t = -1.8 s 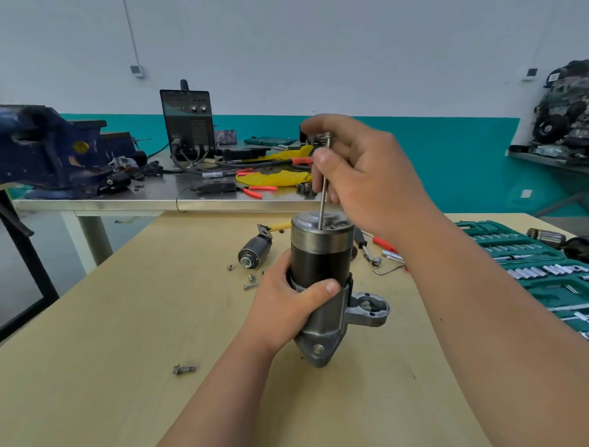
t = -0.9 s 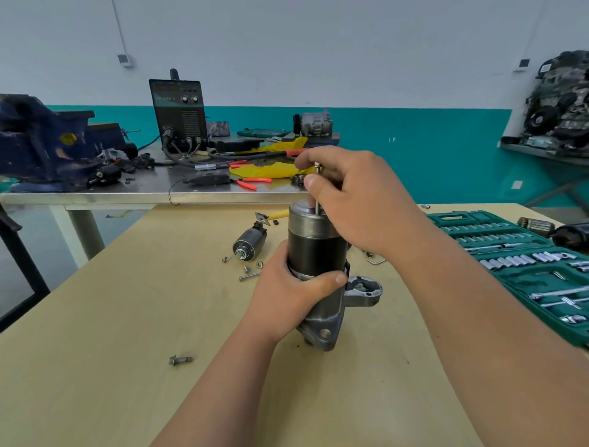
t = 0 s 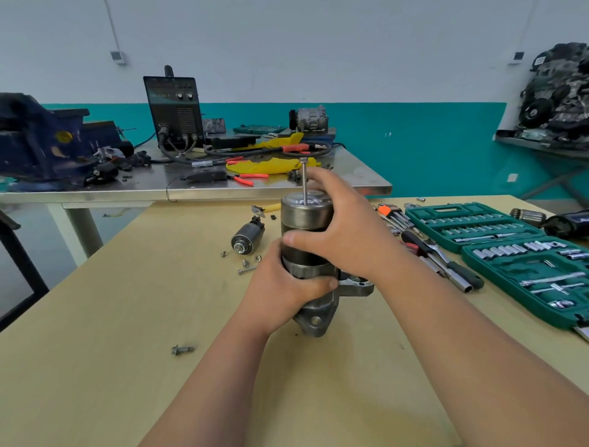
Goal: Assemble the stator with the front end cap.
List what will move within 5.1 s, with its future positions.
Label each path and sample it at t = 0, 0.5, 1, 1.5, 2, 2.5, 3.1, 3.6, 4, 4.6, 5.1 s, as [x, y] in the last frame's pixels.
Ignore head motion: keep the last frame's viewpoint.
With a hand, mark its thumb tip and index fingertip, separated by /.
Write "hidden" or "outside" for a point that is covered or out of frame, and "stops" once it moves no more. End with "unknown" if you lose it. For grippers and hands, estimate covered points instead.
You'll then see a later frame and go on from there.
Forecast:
starter motor stator and end cap assembly: [309, 260] [312, 264] [306, 267] [310, 269] [315, 272] stops
long steel bolt: [305, 181] [313, 183] [300, 193] [304, 199] [314, 208] [314, 208] [319, 217] hidden hidden hidden [307, 213]
left hand: [335, 287]/[312, 247] [329, 289]/[315, 253] [330, 287]/[312, 242] [331, 291]/[314, 246] [339, 291]/[318, 249] [338, 291]/[317, 248] [341, 293]/[319, 248] [340, 296]/[319, 248] [340, 295]/[319, 249] [339, 297]/[318, 250] [329, 304]/[315, 244]
right hand: [278, 236]/[295, 165] [287, 235]/[303, 178] [293, 194]/[286, 187] [295, 211]/[278, 192] [299, 189]/[289, 196] [303, 197]/[308, 206] [292, 191]/[331, 209] [290, 182]/[326, 199] [287, 184]/[323, 201] [291, 196]/[332, 212] [323, 179]/[295, 193]

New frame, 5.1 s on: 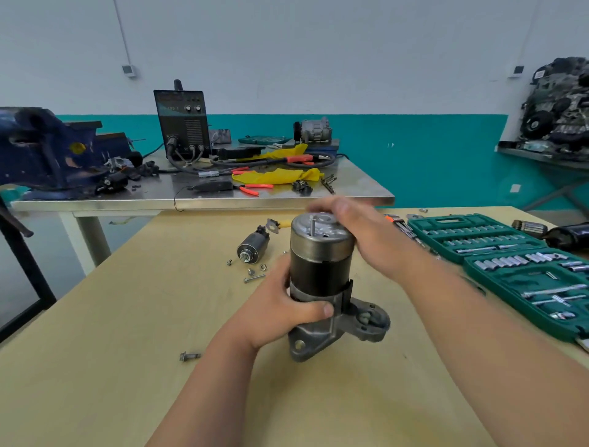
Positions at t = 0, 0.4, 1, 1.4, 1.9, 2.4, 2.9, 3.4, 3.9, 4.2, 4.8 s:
starter motor stator and end cap assembly: [320, 284] [300, 287] [170, 254] [172, 256] [184, 263] [184, 263] [186, 265] [205, 270] [205, 271] [201, 271] [163, 260]
long steel bolt: [313, 225] [268, 221] [134, 204] [143, 208] [156, 223] [155, 222] [157, 221] [170, 214] [171, 214] [163, 214] [109, 212]
small steel screw: [229, 263] [229, 263] [229, 263] [218, 246] [195, 210] [194, 212] [194, 211] [198, 205] [210, 189] [237, 214] [273, 250]
left hand: [333, 312]/[320, 254] [328, 305]/[302, 245] [192, 265]/[175, 227] [191, 269]/[174, 226] [212, 272]/[187, 224] [210, 274]/[186, 225] [207, 274]/[187, 228] [220, 279]/[211, 233] [219, 279]/[213, 238] [214, 278]/[209, 241] [178, 262]/[173, 241]
right hand: [329, 193]/[302, 206] [324, 211]/[301, 213] [235, 246]/[227, 245] [218, 247]/[223, 253] [206, 213]/[190, 210] [193, 207]/[212, 218] [202, 208]/[195, 213] [203, 205]/[221, 213] [223, 178]/[223, 190] [253, 214]/[242, 211] [268, 268]/[263, 269]

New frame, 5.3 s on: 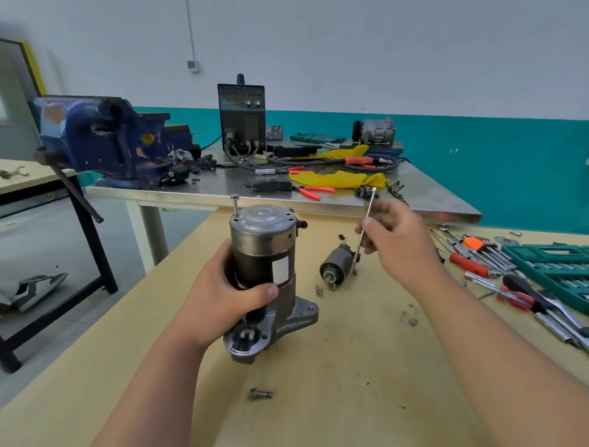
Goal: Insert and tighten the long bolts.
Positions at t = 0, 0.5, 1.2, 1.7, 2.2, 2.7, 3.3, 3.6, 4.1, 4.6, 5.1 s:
starter motor stator and end cap assembly: [265, 281] [265, 285] [265, 284] [265, 284] [268, 285] [269, 279] [276, 279] [280, 280] [282, 278] [276, 279] [277, 279]
long steel bolt: [236, 206] [236, 208] [237, 208] [237, 207] [242, 207] [256, 198] [266, 198] [270, 198] [278, 197] [270, 198] [270, 198]
long steel bolt: [364, 230] [312, 144] [291, 161] [285, 201] [289, 208] [289, 218] [290, 228] [301, 230] [302, 232] [293, 230] [289, 233]
left hand: [275, 293]/[270, 246] [274, 299]/[276, 253] [273, 298]/[275, 253] [275, 298]/[275, 252] [294, 279]/[280, 230] [294, 256]/[278, 221] [301, 253]/[282, 219] [312, 263]/[279, 216] [305, 253]/[291, 216] [299, 255]/[287, 217] [301, 257]/[287, 219]
right hand: [364, 219]/[360, 207] [319, 131]/[338, 76] [294, 158]/[292, 95] [287, 176]/[276, 183] [270, 173]/[309, 184] [260, 201]/[267, 212] [270, 201]/[268, 213] [280, 207]/[300, 217] [284, 216]/[296, 224] [279, 211]/[292, 215] [268, 214]/[300, 221]

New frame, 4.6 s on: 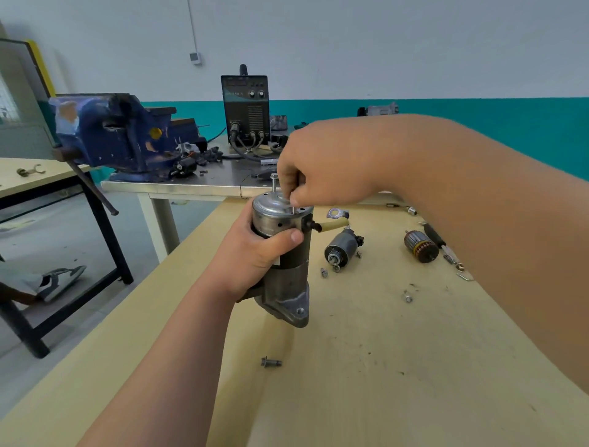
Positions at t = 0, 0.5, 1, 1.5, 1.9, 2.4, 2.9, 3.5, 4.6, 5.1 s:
starter motor stator and end cap assembly: [282, 258] [283, 259] [292, 260] [285, 259] [281, 260] [287, 262] [288, 261] [292, 262] stops
long steel bolt: [274, 183] [274, 184] [290, 184] [279, 183] [273, 183] [285, 184] [286, 184] [296, 185] stops
long steel bolt: [294, 207] [295, 210] [313, 212] [298, 203] [288, 204] [300, 211] [301, 210] [313, 211] stops
small steel screw: [408, 298] [408, 298] [408, 298] [398, 302] [384, 270] [308, 206] [305, 209] [318, 212] [321, 219] [320, 218]
left hand: [303, 235]/[290, 202] [304, 237]/[291, 204] [318, 243]/[303, 204] [306, 238]/[296, 204] [296, 238]/[290, 207] [306, 243]/[297, 207] [308, 243]/[299, 205] [316, 244]/[308, 206] stops
right hand: [282, 194]/[294, 198] [273, 197]/[303, 203] [287, 191]/[324, 200] [390, 300]/[397, 295] [377, 259]/[390, 275] [304, 201]/[294, 208] [303, 205]/[293, 206] [314, 207]/[306, 209] [314, 209]/[312, 215] [312, 209]/[309, 213]

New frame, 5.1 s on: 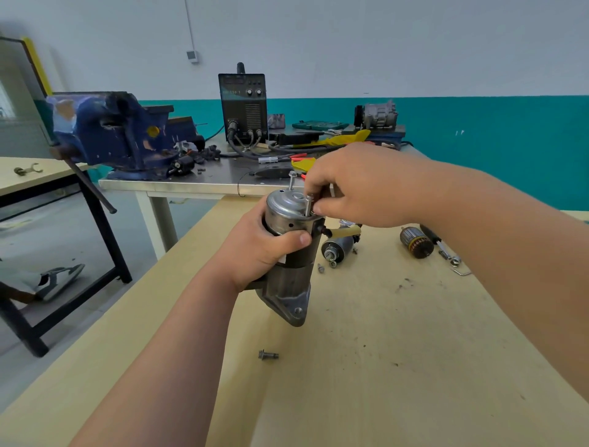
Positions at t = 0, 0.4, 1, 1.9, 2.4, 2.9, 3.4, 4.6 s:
starter motor stator and end cap assembly: [289, 256] [292, 257] [289, 256] [288, 257] [287, 255] [284, 254] [260, 250] [275, 248]
long steel bolt: [292, 181] [298, 182] [291, 180] [291, 181] [287, 180] [282, 180] [239, 181] [249, 183]
long steel bolt: [307, 206] [312, 207] [305, 205] [306, 206] [303, 204] [299, 203] [245, 194] [261, 193]
small steel screw: [314, 211] [319, 212] [314, 208] [311, 208] [310, 205] [355, 166] [382, 255] hidden
small steel screw: [354, 251] [354, 251] [354, 251] [354, 251] [354, 251] [354, 251] [354, 251] [365, 245]
left hand: [311, 239]/[304, 203] [316, 237]/[310, 207] [311, 237]/[305, 208] [311, 238]/[307, 209] [310, 234]/[305, 206] [303, 235]/[300, 206] [259, 223]/[266, 210] [275, 224]/[275, 215]
right hand: [307, 204]/[304, 208] [314, 203]/[316, 212] [307, 205]/[309, 208] [301, 203]/[314, 214] [301, 202]/[304, 206] [353, 163]/[351, 176] [371, 254]/[367, 253] [361, 242]/[361, 251]

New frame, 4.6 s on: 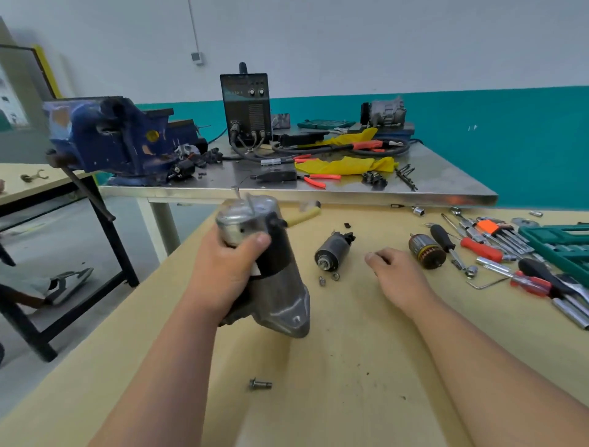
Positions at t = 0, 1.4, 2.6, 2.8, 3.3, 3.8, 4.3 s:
starter motor stator and end cap assembly: [267, 265] [410, 307] [427, 314] [433, 316] [422, 309] [419, 315] [447, 318]
long steel bolt: [237, 194] [408, 204] [433, 208] [436, 209] [418, 207] [385, 219] [425, 229]
long steel bolt: [250, 205] [430, 232] [465, 240] [481, 241] [466, 235] [463, 218] [458, 225]
left hand: [266, 239]/[267, 228] [437, 268]/[418, 225] [470, 278]/[438, 228] [486, 281]/[435, 232] [465, 273]/[412, 225] [468, 285]/[419, 232] [506, 292]/[425, 234]
right hand: [366, 252]/[366, 261] [448, 231]/[422, 227] [463, 235]/[489, 260] [474, 238]/[499, 257] [462, 229]/[505, 258] [502, 215]/[485, 204] [462, 203]/[478, 216]

